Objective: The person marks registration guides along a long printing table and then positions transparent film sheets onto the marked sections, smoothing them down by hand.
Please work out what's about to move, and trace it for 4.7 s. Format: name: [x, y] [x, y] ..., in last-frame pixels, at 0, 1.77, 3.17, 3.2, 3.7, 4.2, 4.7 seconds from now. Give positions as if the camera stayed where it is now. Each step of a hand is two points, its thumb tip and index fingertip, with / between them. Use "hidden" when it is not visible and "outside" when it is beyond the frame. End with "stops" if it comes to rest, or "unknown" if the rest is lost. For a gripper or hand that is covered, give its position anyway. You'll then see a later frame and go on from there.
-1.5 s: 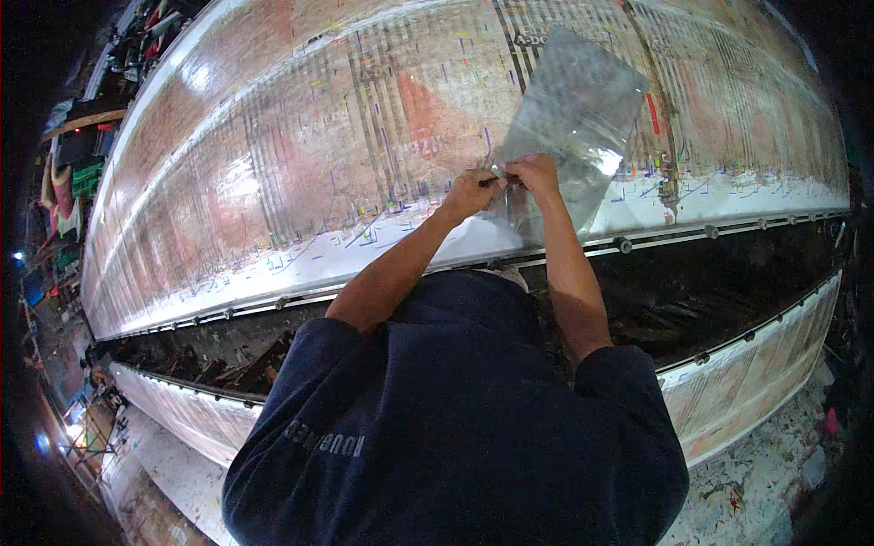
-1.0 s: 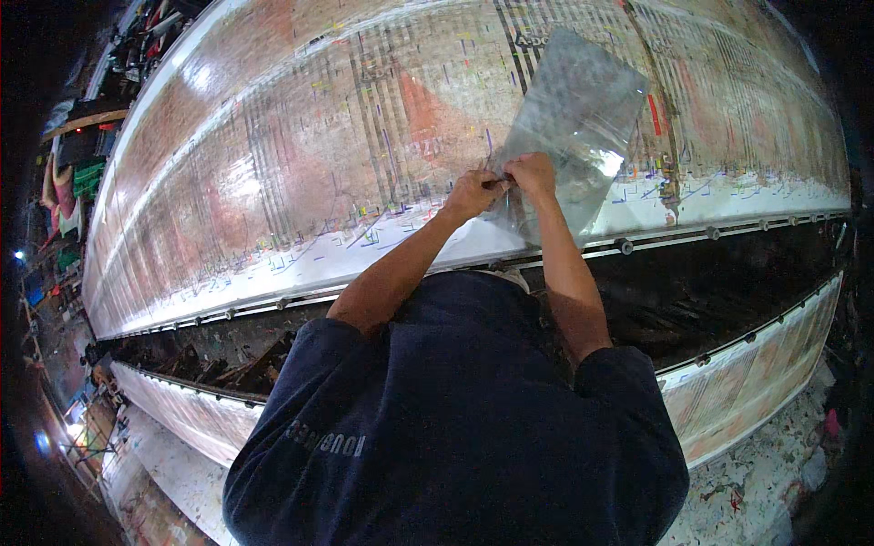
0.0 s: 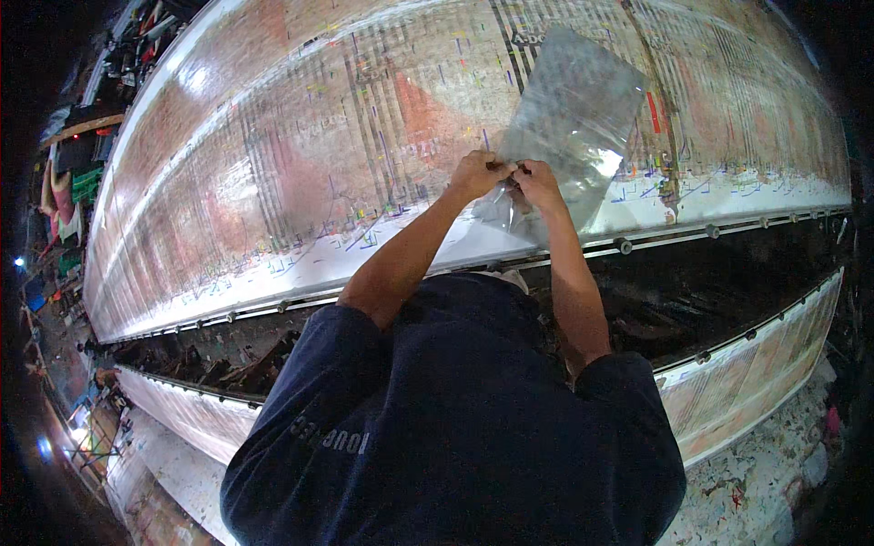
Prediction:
stack of transparent film sheets: [567, 134] [565, 138] [504, 173] stops
left hand: [509, 169]/[497, 168] [511, 149]/[490, 142] [303, 216]/[297, 218] [303, 215]/[296, 218] [307, 218]/[298, 220] [304, 222]/[294, 226] [303, 223]/[293, 227]

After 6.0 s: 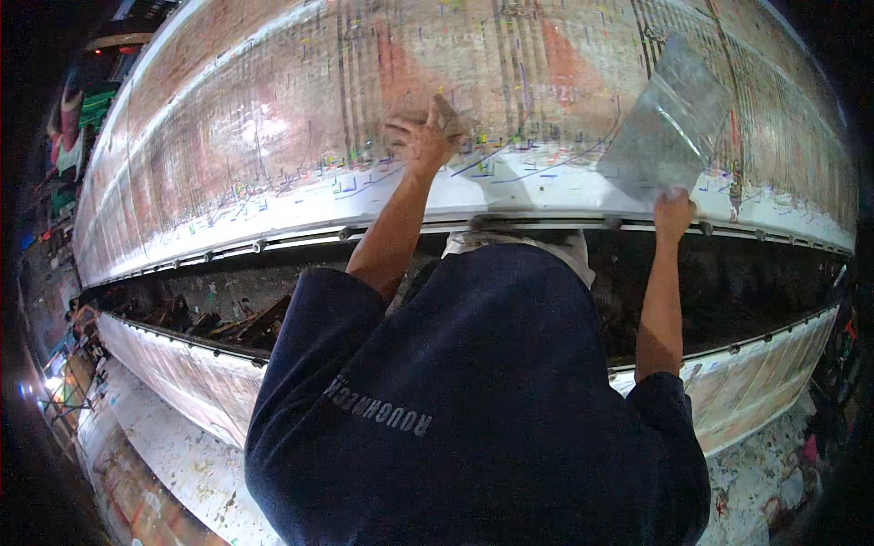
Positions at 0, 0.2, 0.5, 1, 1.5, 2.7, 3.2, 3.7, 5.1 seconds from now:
stack of transparent film sheets: [666, 126] [670, 133] [688, 126] [787, 163] [737, 161] [733, 159] [728, 165] stops
single clear film sheet: hidden hidden hidden hidden hidden [739, 152] [730, 117] [613, 129] [554, 119]
left hand: [457, 136]/[425, 102] [469, 118]/[444, 100] [609, 142]/[576, 116] [732, 133]/[727, 102] [683, 170]/[685, 139] [690, 178]/[683, 158] [686, 116]/[690, 133] [573, 119]/[574, 106] [502, 121]/[485, 125]
right hand: [656, 190]/[670, 187] [663, 192]/[689, 192] [659, 184]/[669, 180] [786, 182]/[796, 164] [711, 216]/[718, 209] [778, 187]/[776, 177] [748, 112]/[743, 91] [638, 159]/[647, 158] [605, 145]/[607, 142]

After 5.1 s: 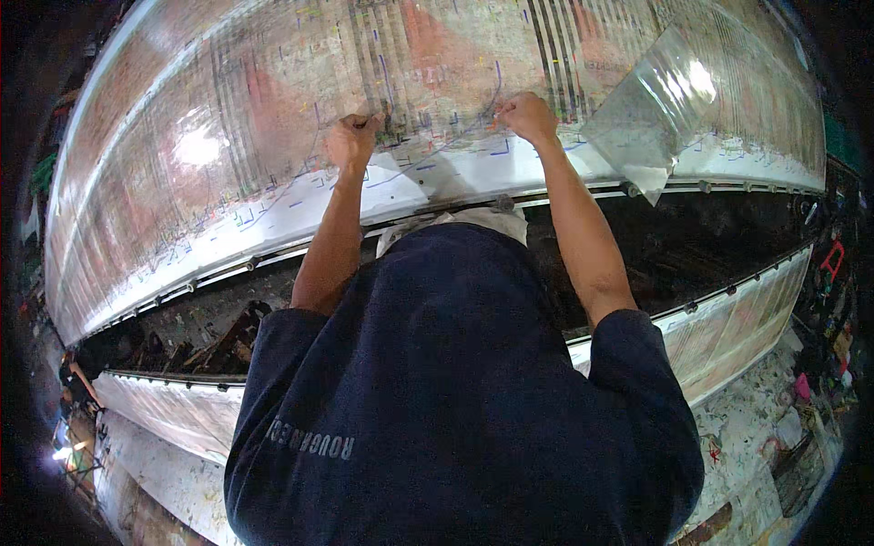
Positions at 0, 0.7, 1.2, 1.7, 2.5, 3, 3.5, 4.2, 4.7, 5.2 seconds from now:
stack of transparent film sheets: [653, 116] [653, 116] [653, 116] [653, 116] [653, 116] [643, 103] [704, 102] [759, 106] [728, 102] [723, 101]
single clear film sheet: [437, 102] [438, 108] [435, 107] [436, 107] [450, 101] [458, 94] hidden hidden hidden hidden
left hand: [379, 119]/[364, 126] [379, 119]/[363, 124] [375, 116]/[362, 125] [380, 117]/[364, 121] [458, 100]/[442, 60] [459, 87]/[435, 54] [593, 116]/[578, 101] [712, 114]/[708, 79] [670, 135]/[665, 103] [671, 138]/[662, 116]
right hand: [497, 117]/[501, 113] [494, 118]/[498, 114] [492, 115]/[499, 109] [494, 116]/[503, 112] [501, 124]/[511, 122] [640, 166]/[660, 166] [689, 148]/[683, 140] [742, 166]/[743, 154] [689, 121]/[685, 118] [662, 104]/[663, 110]

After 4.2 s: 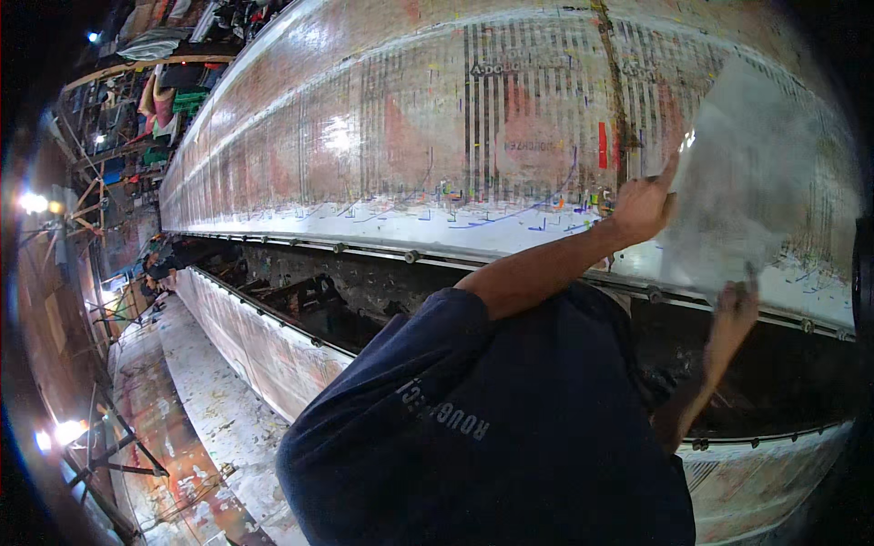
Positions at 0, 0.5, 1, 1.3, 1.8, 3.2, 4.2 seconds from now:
stack of transparent film sheets: [737, 184] [708, 187] stops
left hand: [674, 204]/[671, 152] [640, 232]/[643, 192] [640, 236]/[642, 209] [640, 237]/[641, 200] [638, 236]/[640, 200] [644, 220]/[650, 206] [642, 219]/[647, 208]
right hand: [729, 289]/[743, 273] [676, 218]/[679, 216] [647, 195]/[661, 205] [648, 197]/[660, 210] [648, 197]/[662, 213] [660, 180]/[663, 194] [655, 182]/[666, 194]

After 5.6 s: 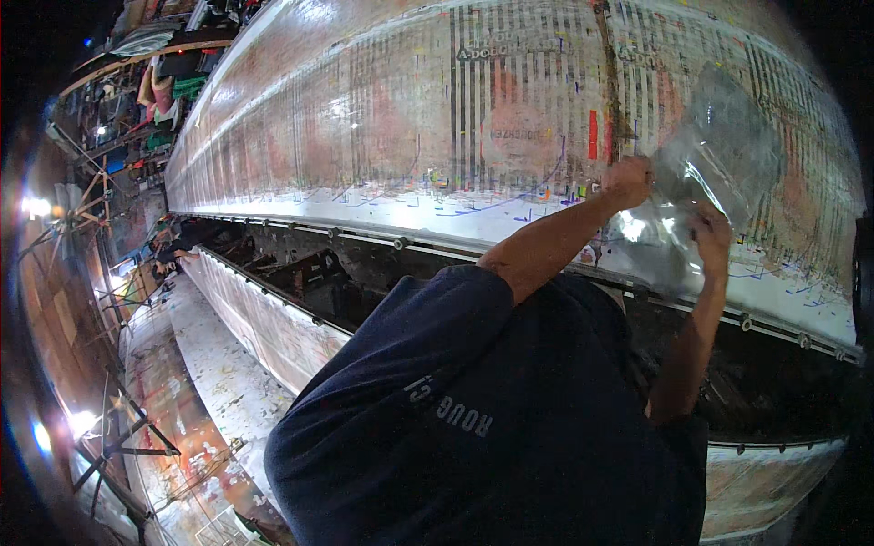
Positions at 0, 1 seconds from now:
left hand: [655, 180]/[649, 177] [660, 199]/[651, 189]
right hand: [693, 214]/[693, 203] [669, 202]/[689, 201]

